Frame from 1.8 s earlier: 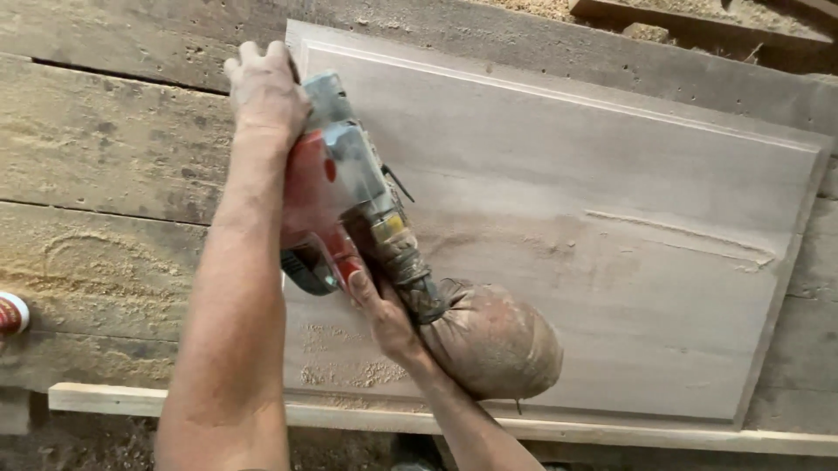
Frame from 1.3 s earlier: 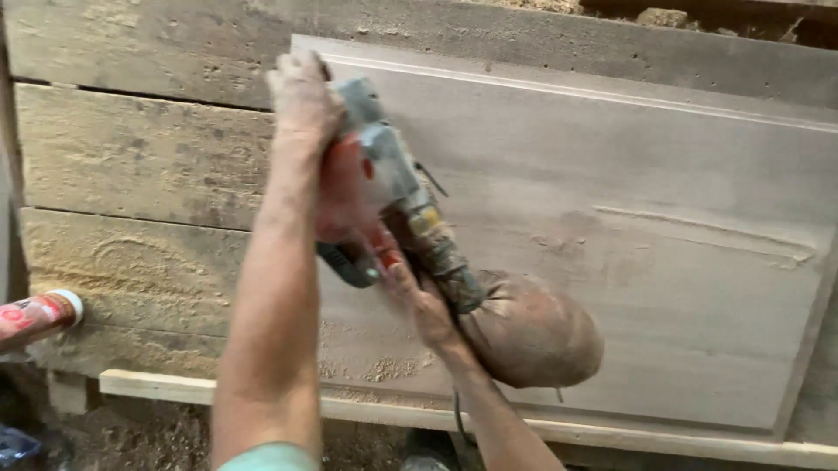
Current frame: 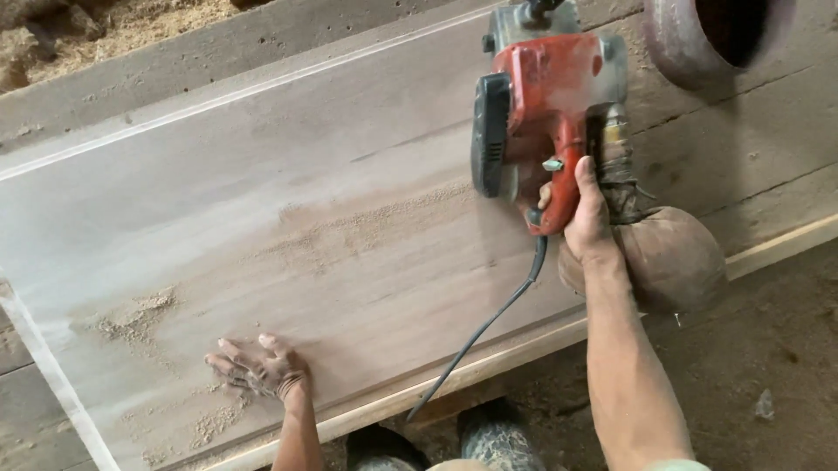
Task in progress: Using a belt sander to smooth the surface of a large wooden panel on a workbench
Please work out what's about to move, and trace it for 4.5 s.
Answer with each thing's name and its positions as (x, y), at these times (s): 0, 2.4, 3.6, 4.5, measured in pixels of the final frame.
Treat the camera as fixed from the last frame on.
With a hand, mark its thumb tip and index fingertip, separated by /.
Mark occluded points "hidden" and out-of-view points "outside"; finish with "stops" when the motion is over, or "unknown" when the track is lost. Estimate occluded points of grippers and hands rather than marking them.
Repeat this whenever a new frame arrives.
red and grey belt sander with dust bag: (557, 118) (461, 95) (400, 175) (529, 147)
left hand: (259, 339)/(218, 343) outside (322, 88)/(332, 70) (507, 43)/(514, 32)
right hand: (588, 160)/(549, 173) (500, 140)/(479, 134) (433, 243)/(424, 223) (547, 216)/(526, 221)

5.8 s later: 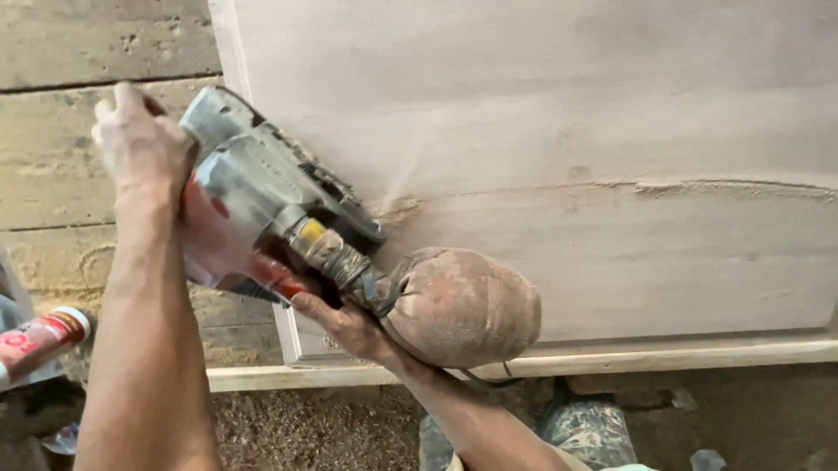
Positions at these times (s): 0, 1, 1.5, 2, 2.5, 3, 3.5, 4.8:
red and grey belt sander with dust bag: (268, 209) (702, 168) outside (832, 200) (508, 219) (287, 268) (375, 226) (705, 161)
right hand: (298, 297)/(290, 248) (725, 237)/(657, 219) outside (803, 281)/(747, 275) (526, 310)/(507, 280) (313, 362)/(305, 322) (412, 307)/(401, 282) (704, 240)/(656, 237)

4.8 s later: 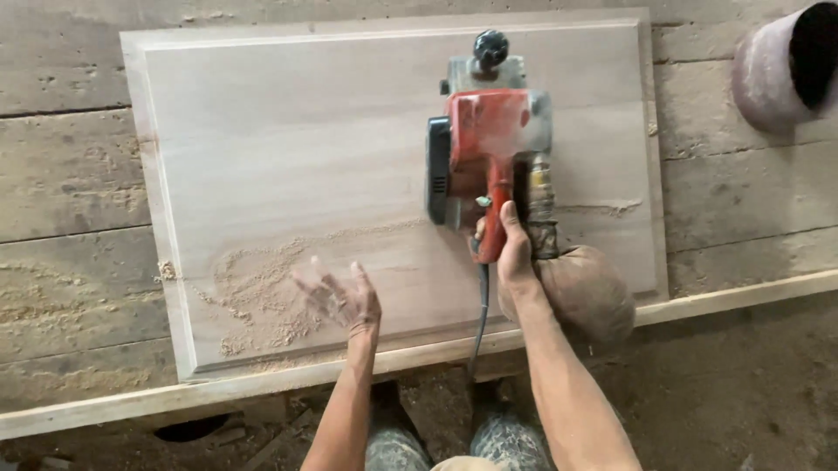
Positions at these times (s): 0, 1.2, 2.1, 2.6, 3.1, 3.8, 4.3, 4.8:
red and grey belt sander with dust bag: (495, 147) (440, 146) (351, 156) (191, 205) (270, 244) (568, 195) (687, 212) (535, 224)
left hand: (357, 261)/(310, 254) (505, 139)/(456, 84) (409, 151)/(355, 104) (212, 212)/(132, 179) (292, 248)/(204, 219) (637, 217)/(600, 157) (752, 240)/(735, 171) (602, 250)/(575, 187)
right hand: (508, 202)/(485, 211) (480, 203)/(469, 221) (387, 210)/(394, 253) (201, 264)/(204, 252) (310, 282)/(284, 276) (561, 264)/(546, 278) (635, 271)/(626, 282) (541, 288)/(524, 322)

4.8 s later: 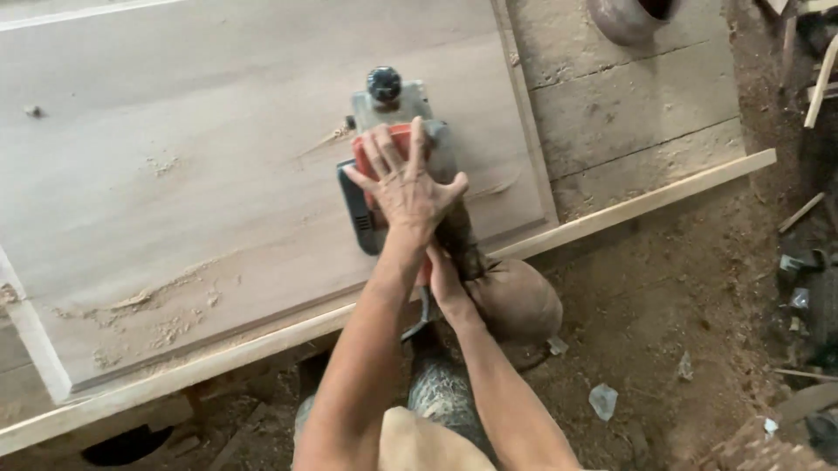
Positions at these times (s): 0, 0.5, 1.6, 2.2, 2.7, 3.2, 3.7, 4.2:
red and grey belt sander with dust bag: (399, 170) (78, 275) (352, 231) (572, 184) (431, 220) (151, 340) (110, 370) (347, 292)
left hand: (460, 184)/(415, 123) (145, 259)/(32, 247) (414, 237)/(346, 202) (635, 209)/(608, 152) (499, 244)/(451, 193) (192, 331)/(95, 331) (103, 366)/(36, 372) (284, 251)/(265, 249)
right hand: (427, 235)/(419, 272) (101, 327)/(129, 328) (395, 288)/(388, 305) (571, 240)/(555, 242) (457, 290)/(458, 323) (192, 390)/(201, 376) (135, 433)/(159, 396) (399, 346)/(386, 325)

